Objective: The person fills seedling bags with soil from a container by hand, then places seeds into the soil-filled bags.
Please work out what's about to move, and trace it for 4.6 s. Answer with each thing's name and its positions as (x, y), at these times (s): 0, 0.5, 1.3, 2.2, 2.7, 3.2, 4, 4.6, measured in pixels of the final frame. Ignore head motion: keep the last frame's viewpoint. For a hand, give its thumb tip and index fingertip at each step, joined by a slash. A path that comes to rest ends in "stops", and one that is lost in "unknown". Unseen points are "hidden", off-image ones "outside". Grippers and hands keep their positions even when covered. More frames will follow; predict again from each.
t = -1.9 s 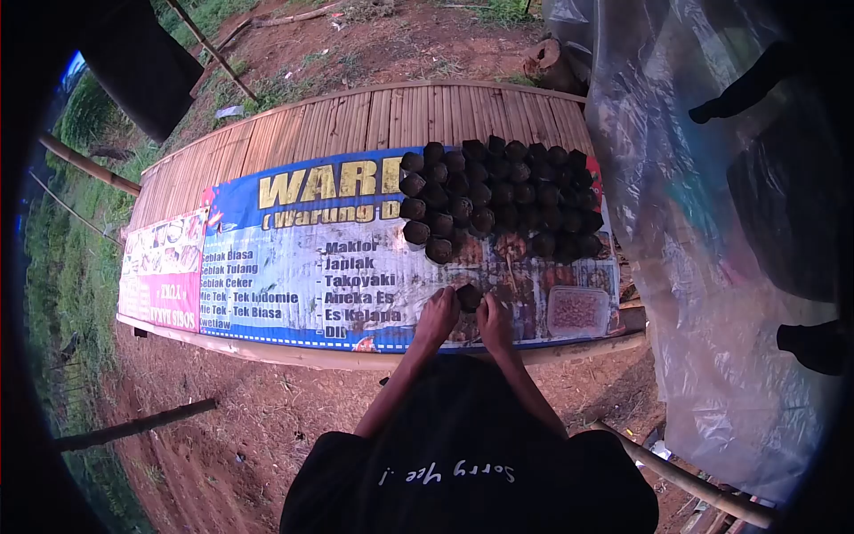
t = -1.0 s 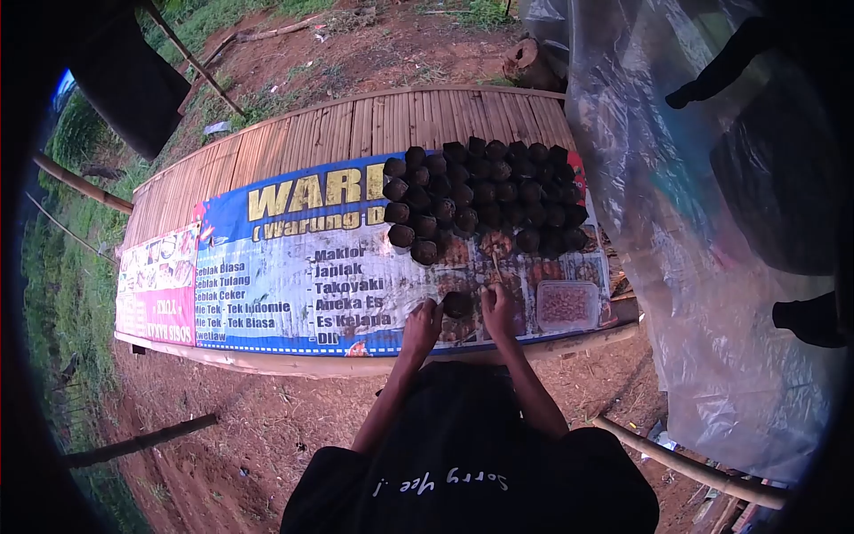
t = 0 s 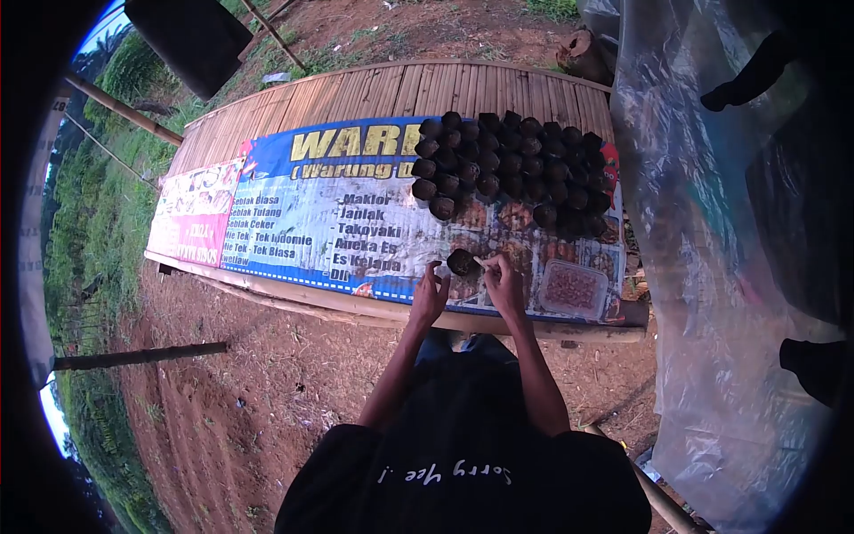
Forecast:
thin wooden stick: (484, 264) (463, 259) (467, 259) (472, 260) (464, 267) stops
left hand: (448, 277)/(438, 263) (451, 266)/(449, 245) (449, 272)/(447, 245) (456, 278)/(454, 252) (452, 279)/(453, 248) (449, 266)/(451, 245) (460, 279)/(462, 247) (460, 278)/(461, 249)
right hand: (486, 272)/(489, 266) (464, 262)/(469, 258) (465, 260)/(473, 262) (470, 259)/(473, 262) (466, 271)/(467, 265) stops

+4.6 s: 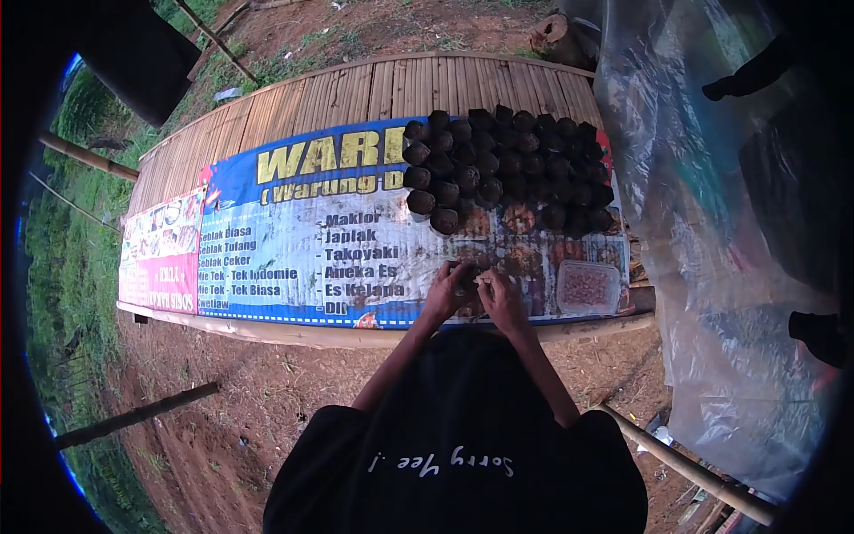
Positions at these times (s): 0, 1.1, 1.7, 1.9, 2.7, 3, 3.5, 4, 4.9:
thin wooden stick: (480, 279) (484, 276) (480, 277) (484, 277) (480, 279) (483, 278) (481, 278) (487, 276) (520, 260)
right hand: (482, 283)/(484, 279) (483, 280)/(486, 275) (478, 281)/(482, 277) (481, 279)/(485, 275) (479, 281)/(482, 276) (482, 279)/(484, 274) (477, 281)/(480, 275) (482, 279)/(484, 273) (522, 263)/(523, 256)

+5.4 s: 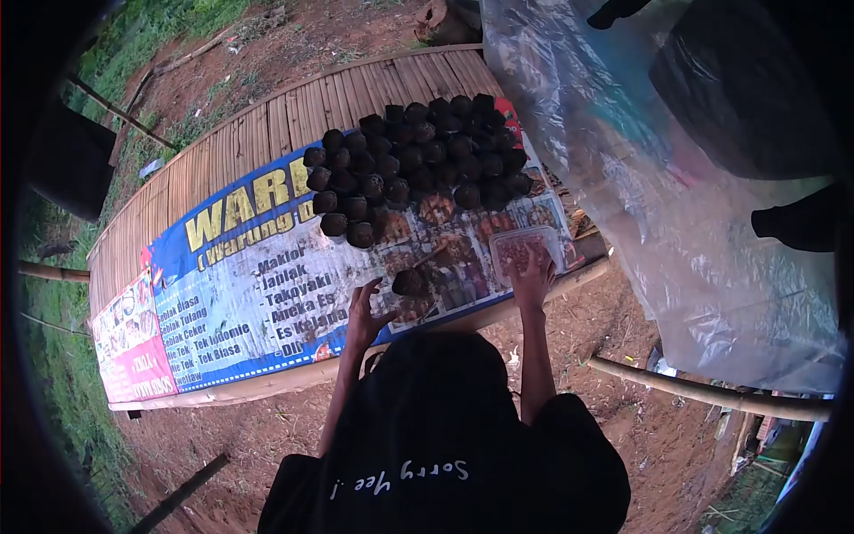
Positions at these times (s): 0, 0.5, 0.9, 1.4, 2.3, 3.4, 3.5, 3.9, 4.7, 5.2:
clear plastic lid: (526, 252) (532, 251) (584, 245) (573, 279) (561, 252) hidden hidden hidden hidden hidden
clear plastic tub of reddish seeds: (526, 255) (526, 255) (526, 255) (523, 254) (508, 249) (514, 259) stops
left hand: (397, 315)/(379, 280) (386, 308)/(367, 274) (415, 278)/(412, 261) (505, 271)/(483, 239) (482, 263)/(475, 242) (491, 295)/(483, 262) (489, 291)/(481, 263) (393, 265)/(395, 256) (387, 301)/(380, 277) (375, 291)/(366, 266)
right hand: (514, 262)/(528, 245) (511, 288)/(510, 262) (589, 270)/(598, 254) (586, 306)/(600, 305) (555, 264)/(558, 256) (513, 258)/(518, 252) (517, 255)/(521, 249) (524, 256)/(523, 243) (414, 284)/(417, 277) (410, 285)/(410, 280)

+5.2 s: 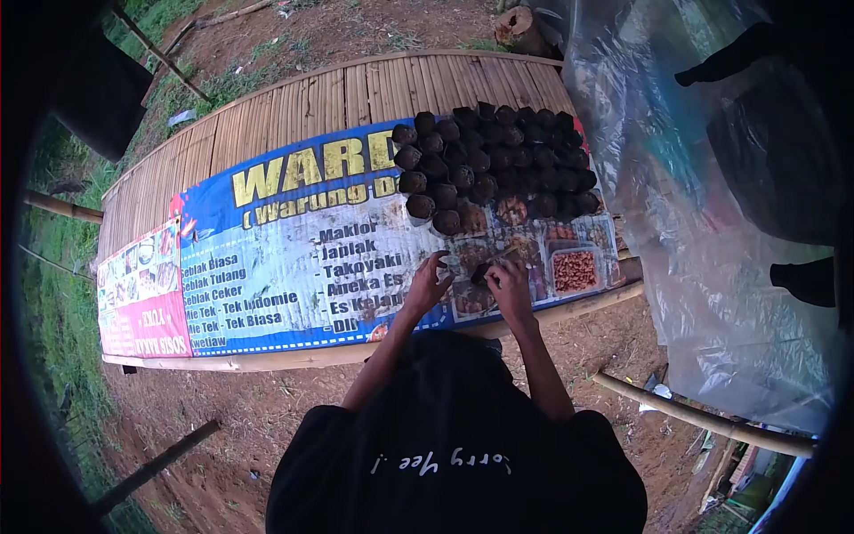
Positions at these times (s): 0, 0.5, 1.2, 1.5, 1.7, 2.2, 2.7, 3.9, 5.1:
left hand: (451, 279)/(446, 253) (450, 276)/(443, 249) (452, 273)/(442, 247) (451, 273)/(443, 247) (452, 274)/(443, 248) (453, 275)/(445, 249) (456, 277)/(450, 252) (461, 285)/(457, 260) (472, 277)/(464, 272)

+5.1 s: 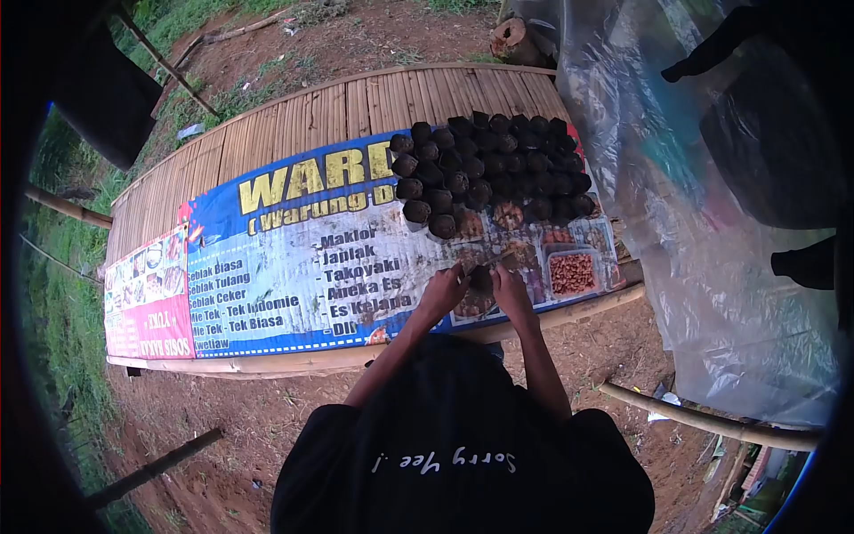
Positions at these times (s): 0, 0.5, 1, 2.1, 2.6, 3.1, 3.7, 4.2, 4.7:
black soil-filled seedling bag: (479, 279) (468, 279) (455, 283) (449, 291) (451, 294) (452, 295) (453, 300) (449, 304) (454, 295)
left hand: (468, 279)/(460, 274) (454, 275)/(451, 272) (440, 278)/(437, 278) (439, 288)/(434, 285) (442, 293)/(429, 294) (438, 297)/(433, 292) (439, 298)/(434, 295) (436, 301)/(432, 298) (443, 292)/(433, 292)
right hand: (492, 272)/(496, 274) (483, 273)/(486, 277) (468, 280)/(473, 280) (464, 293)/(469, 291) (464, 288)/(474, 291) (465, 295)/(470, 295) (465, 301)/(470, 300) (460, 309)/(465, 309) (467, 297)/(475, 302)

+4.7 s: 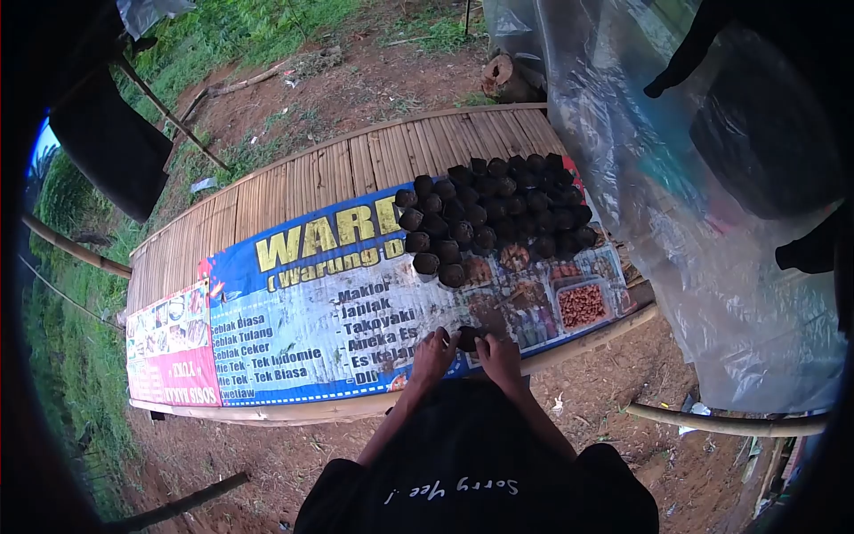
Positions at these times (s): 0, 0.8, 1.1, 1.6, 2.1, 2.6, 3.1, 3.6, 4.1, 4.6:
right hand: (480, 340)/(488, 344) (478, 339)/(485, 339) (481, 338)/(487, 339) (480, 337)/(486, 339) (482, 325)/(492, 325) (485, 334)/(491, 336) (482, 342)/(487, 341) (482, 340)/(486, 342) (486, 343)/(491, 343) (486, 343)/(492, 349)

